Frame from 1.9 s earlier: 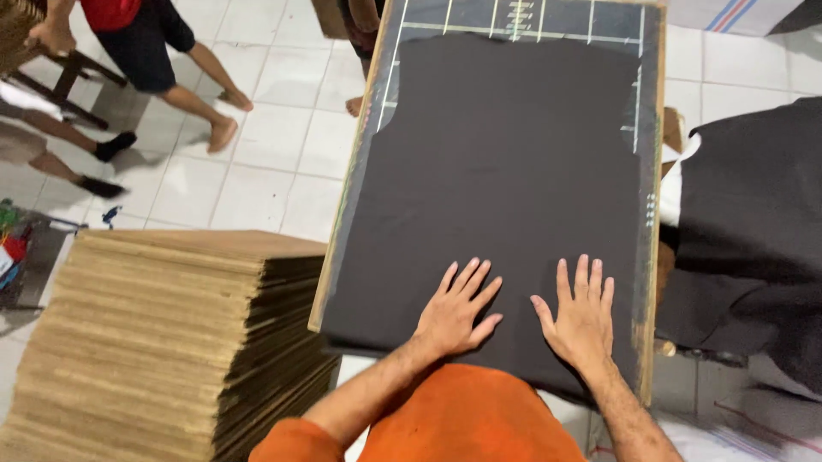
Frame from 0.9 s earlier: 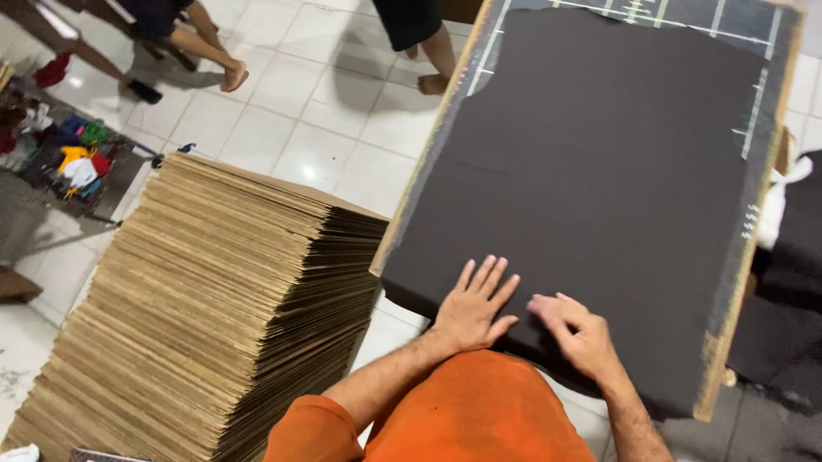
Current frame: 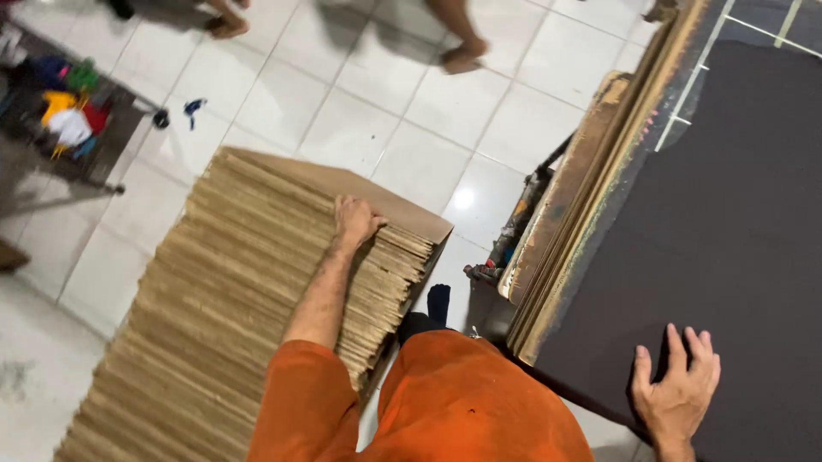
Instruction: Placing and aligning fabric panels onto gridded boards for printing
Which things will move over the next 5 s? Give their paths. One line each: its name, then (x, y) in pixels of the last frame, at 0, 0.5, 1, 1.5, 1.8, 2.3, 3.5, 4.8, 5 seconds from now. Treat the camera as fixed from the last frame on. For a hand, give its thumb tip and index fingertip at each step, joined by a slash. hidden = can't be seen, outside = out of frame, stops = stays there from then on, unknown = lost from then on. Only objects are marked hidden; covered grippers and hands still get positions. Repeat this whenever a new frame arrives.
black gridded board with a blue paint smear: (353, 195) (345, 186) (364, 178) (426, 166) (479, 202) (504, 198) (760, 262) (763, 303) (770, 310)
left hand: (389, 219)/(376, 216) (384, 215)/(379, 210) (399, 165)/(341, 159) (456, 213)/(426, 180) (481, 284)/(465, 254) (472, 316)/(470, 276) (530, 284)/(515, 285) (553, 294)/(526, 271) (562, 298)/(528, 269)
right hand: (643, 350)/(673, 329) (640, 344)/(670, 325) (643, 346)/(673, 328) (584, 270)/(607, 245) (496, 203)/(534, 179) (522, 216)/(531, 233) outside outside outside

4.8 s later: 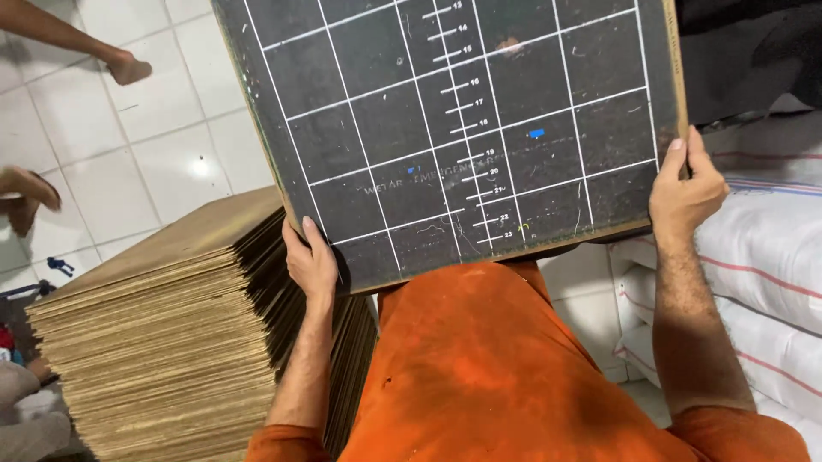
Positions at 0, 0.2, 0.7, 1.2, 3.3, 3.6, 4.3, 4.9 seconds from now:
black gridded board with a blue paint smear: (456, 83) (461, 86) (447, 26) stops
dark grey fabric shirt panel: (751, 45) (751, 45) (751, 45) (751, 45) outside outside outside outside
left hand: (305, 222)/(287, 215) (313, 220)/(279, 216) (486, 182)/(454, 146) (563, 162)/(532, 120) outside outside unknown
right hand: (680, 143)/(694, 130) (681, 142)/(696, 127) (709, 157)/(712, 149) (676, 128)/(677, 121) unknown

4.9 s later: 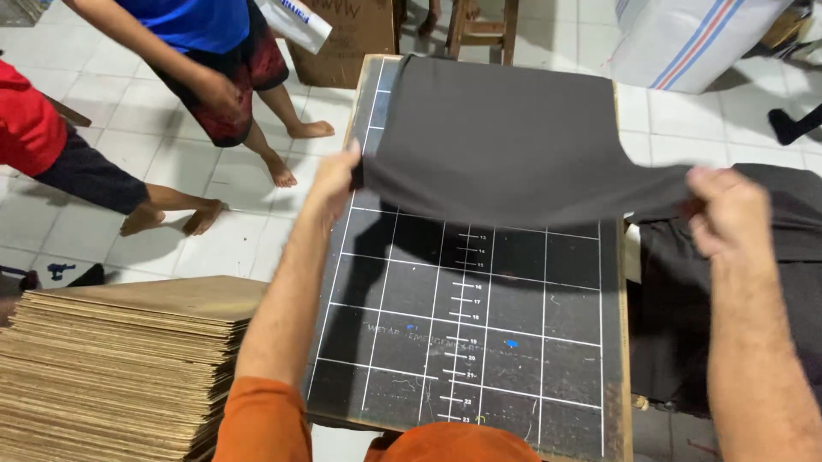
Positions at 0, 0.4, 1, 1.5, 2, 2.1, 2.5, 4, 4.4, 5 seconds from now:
dark grey fabric shirt panel: (503, 148) (522, 52) (489, 165) (483, 203) (479, 214) (482, 212) (478, 220) (465, 271) (461, 268) (464, 275)
left hand: (355, 138)/(360, 153) (339, 62)/(348, 79) (346, 221)/(353, 201) (328, 297)/(335, 275) (313, 330)/(318, 315) (312, 332)/(317, 317) (302, 357)/(311, 341) (278, 417)/(257, 397) unknown
right hand: (699, 169)/(708, 167) (683, 128)/(695, 129) (623, 267)/(613, 235) (626, 365)/(613, 325) (623, 404)/(612, 363) (625, 405)/(613, 365) (621, 424)/(635, 386) outside/(583, 460) outside outside

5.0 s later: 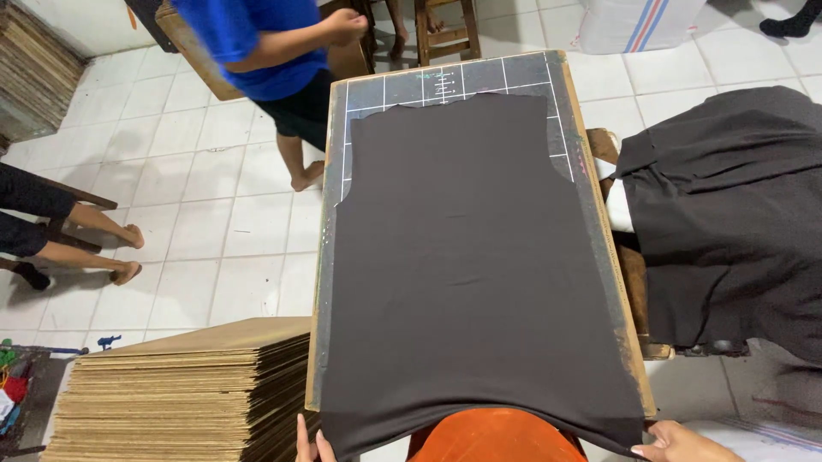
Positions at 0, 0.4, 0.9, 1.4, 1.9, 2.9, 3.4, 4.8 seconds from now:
dark grey fabric shirt panel: (465, 259) (467, 250) (462, 238) (464, 250) (464, 246) (466, 231) (474, 238) (469, 233)
left hand: (317, 433)/(297, 417) (326, 429)/(293, 415) (329, 432)/(297, 416) (456, 373)/(434, 331) (446, 339)/(428, 308) (441, 331)/(416, 297) (361, 170)/(338, 155) (341, 125)/(341, 126)
right hand: (632, 449)/(635, 449) (631, 437)/(642, 457) (635, 430)/(649, 448) (614, 257)/(621, 251) (576, 191)/(586, 189) (549, 99)/(557, 91) (547, 101)/(563, 85) (555, 100)/(556, 105)

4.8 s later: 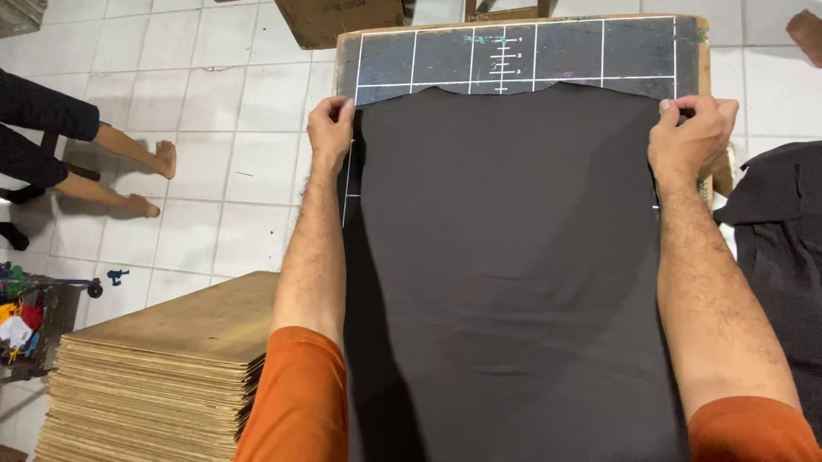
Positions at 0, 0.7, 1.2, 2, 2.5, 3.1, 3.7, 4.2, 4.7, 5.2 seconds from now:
dark grey fabric shirt panel: (507, 282) (507, 288) (487, 298) stops
left hand: (350, 102)/(350, 101) (419, 154)/(390, 119) outside/(652, 427) (498, 409)/(468, 360) outside/(607, 440) outside/(347, 439) outside outside outside outside
right hand: (672, 104)/(673, 113) (673, 101)/(685, 92) (468, 275)/(466, 232) outside outside outside outside outside (429, 452)/(426, 437) (202, 365)/(206, 358)

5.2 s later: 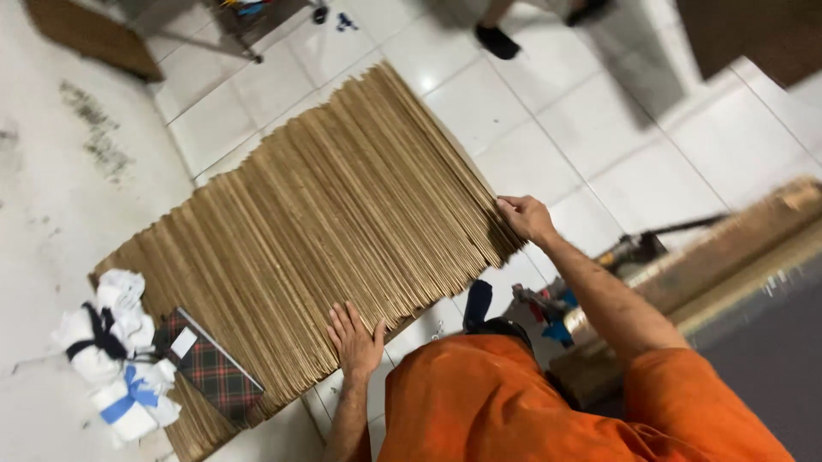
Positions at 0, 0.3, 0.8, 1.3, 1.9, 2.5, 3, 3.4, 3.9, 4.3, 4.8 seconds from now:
black gridded board with two blue squares: (456, 154) (462, 157) (496, 129) (595, 56) (580, 246) (780, 382) outside outside outside outside outside
left hand: (386, 322)/(348, 303) (382, 316)/(347, 301) (383, 316)/(348, 299) (378, 314)/(357, 300) (315, 321)/(323, 327) (503, 308)/(493, 313) (541, 325)/(529, 313) (541, 340)/(539, 318) (550, 329)/(536, 317) (572, 335)/(539, 325) outside/(695, 450)
right hand: (497, 200)/(496, 196) (487, 193)/(491, 193) (538, 169)/(546, 168) (717, 220)/(709, 239) outside outside outside outside outside outside outside

